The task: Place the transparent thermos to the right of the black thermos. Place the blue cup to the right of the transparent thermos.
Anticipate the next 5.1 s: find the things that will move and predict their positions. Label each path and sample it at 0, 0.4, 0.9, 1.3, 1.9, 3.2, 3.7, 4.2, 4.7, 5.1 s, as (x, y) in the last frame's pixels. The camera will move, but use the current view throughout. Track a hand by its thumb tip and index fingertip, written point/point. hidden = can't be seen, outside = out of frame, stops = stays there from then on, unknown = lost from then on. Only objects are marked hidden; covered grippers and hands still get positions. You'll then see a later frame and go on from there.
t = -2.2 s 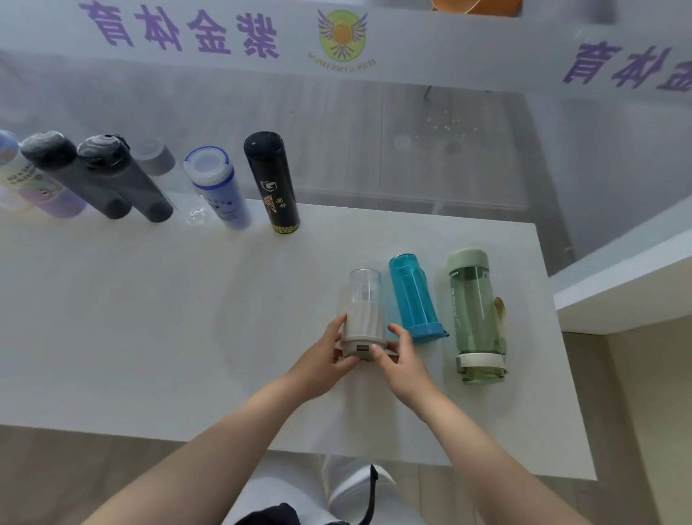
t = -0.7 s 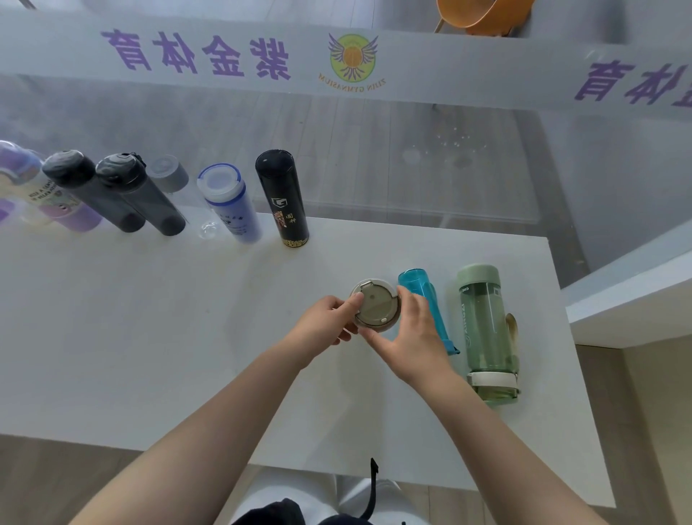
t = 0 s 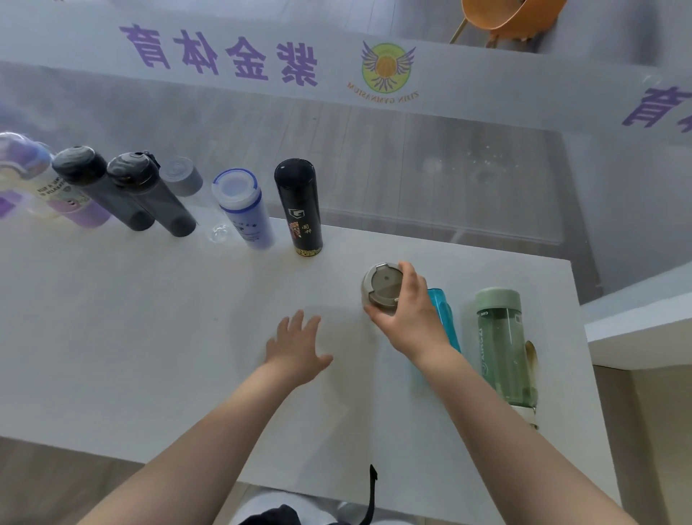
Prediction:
transparent thermos with beige lid and sleeve: (385, 290) (374, 238) (366, 222) stops
teal-blue plastic cup: (446, 322) (446, 322) (446, 322) (446, 322) (446, 322) (457, 357) (480, 343) (471, 341) (478, 351) (459, 332)
left hand: (332, 353)/(315, 313) (321, 375)/(306, 317) (321, 374)/(306, 316) (320, 358)/(310, 315) (397, 351)/(397, 328) (456, 378)/(426, 350) (441, 369)/(436, 333) (451, 374)/(447, 333) (438, 390)/(453, 347) (374, 378)/(361, 337)
right hand: (367, 304)/(399, 262) (355, 249)/(386, 213) (349, 226)/(379, 191) (351, 229)/(398, 189) (459, 353)/(476, 318) (460, 384)/(469, 352) (472, 355)/(488, 312) (461, 363)/(479, 306) (449, 369)/(480, 334) (434, 347)/(455, 319)

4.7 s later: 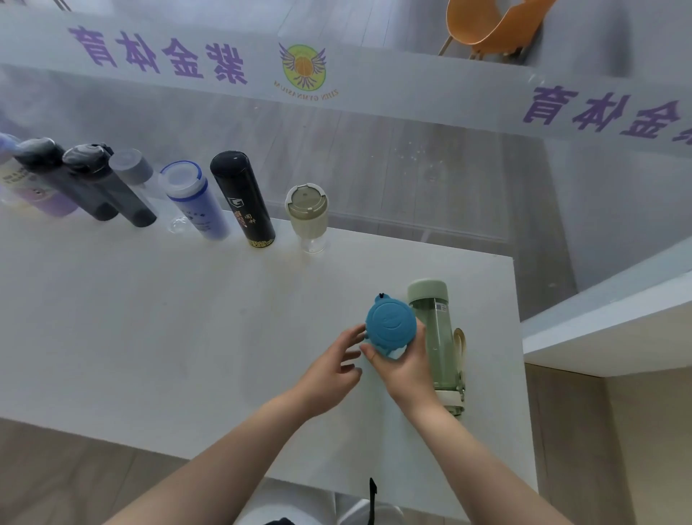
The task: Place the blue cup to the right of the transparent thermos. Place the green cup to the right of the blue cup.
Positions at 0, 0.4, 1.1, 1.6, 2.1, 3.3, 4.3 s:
teal-blue plastic cup: (389, 330) (378, 314) (365, 235) (365, 222) stops
green bottle-style cup with strap: (438, 345) (438, 345) (438, 345) (438, 345) (438, 345) (436, 345) (446, 293)
left hand: (355, 369)/(370, 327) (306, 360)/(299, 322) (301, 371)/(287, 320) (299, 371)/(286, 321) (300, 371)/(286, 320) (432, 408)/(417, 361) (457, 273)/(437, 234)
right hand: (363, 347)/(396, 315) (354, 327)/(378, 303) (344, 242)/(375, 234) (343, 229)/(375, 222) (351, 238)/(393, 227) (445, 388)/(462, 375) (460, 333)/(476, 300)

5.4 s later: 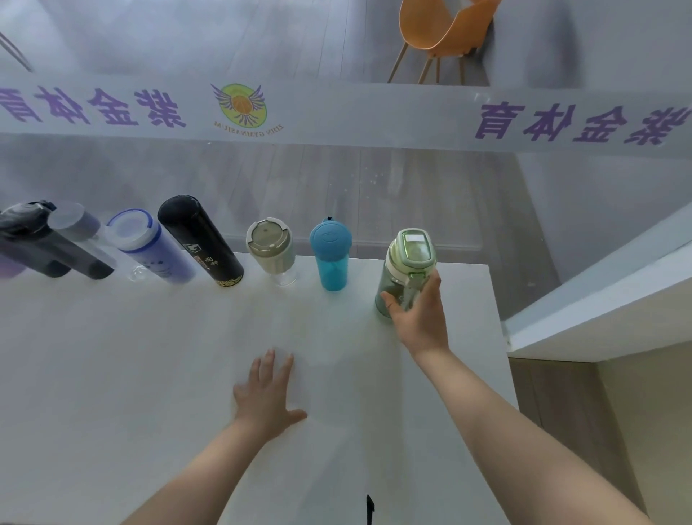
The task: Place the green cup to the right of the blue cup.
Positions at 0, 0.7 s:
green bottle-style cup with strap: (405, 274) (388, 238)
right hand: (384, 294)/(419, 266) (376, 259)/(410, 235)

